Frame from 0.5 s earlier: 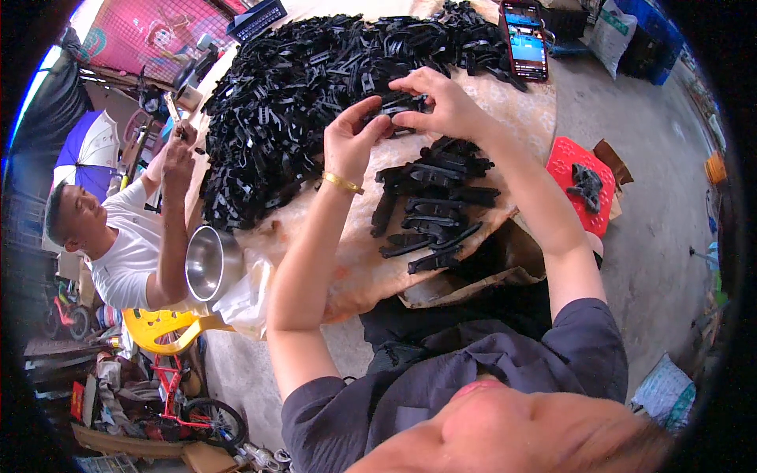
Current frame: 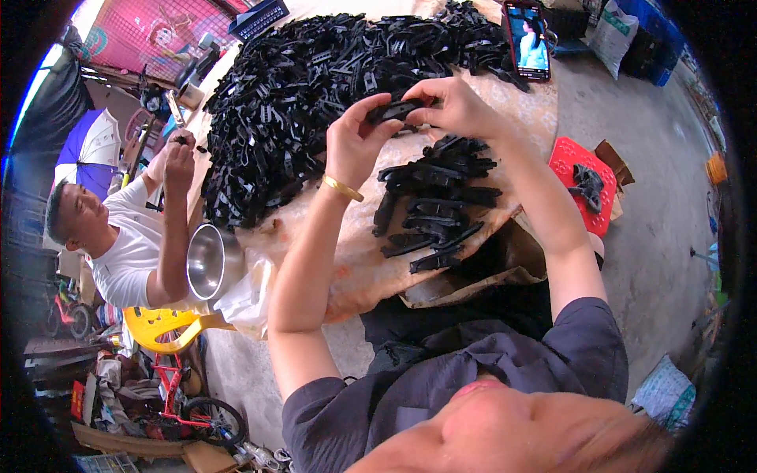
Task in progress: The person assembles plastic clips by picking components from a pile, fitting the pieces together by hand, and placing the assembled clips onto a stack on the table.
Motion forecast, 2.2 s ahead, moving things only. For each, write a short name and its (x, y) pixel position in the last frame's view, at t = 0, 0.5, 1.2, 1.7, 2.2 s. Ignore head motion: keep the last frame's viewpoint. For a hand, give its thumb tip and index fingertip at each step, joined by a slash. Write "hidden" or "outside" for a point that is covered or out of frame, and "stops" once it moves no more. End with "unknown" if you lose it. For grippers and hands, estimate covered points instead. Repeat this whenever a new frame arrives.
black plastic clip: (395, 110) (460, 147) stops
black plastic clip piece: hidden (400, 126) (387, 118) stops
black plastic clip piece: hidden (434, 115) (400, 95) (398, 113) (400, 115)
right hand: (408, 116)/(405, 100) (441, 123)/(435, 110) (410, 101)/(398, 87) (405, 127)/(386, 108) (407, 131)/(397, 109)

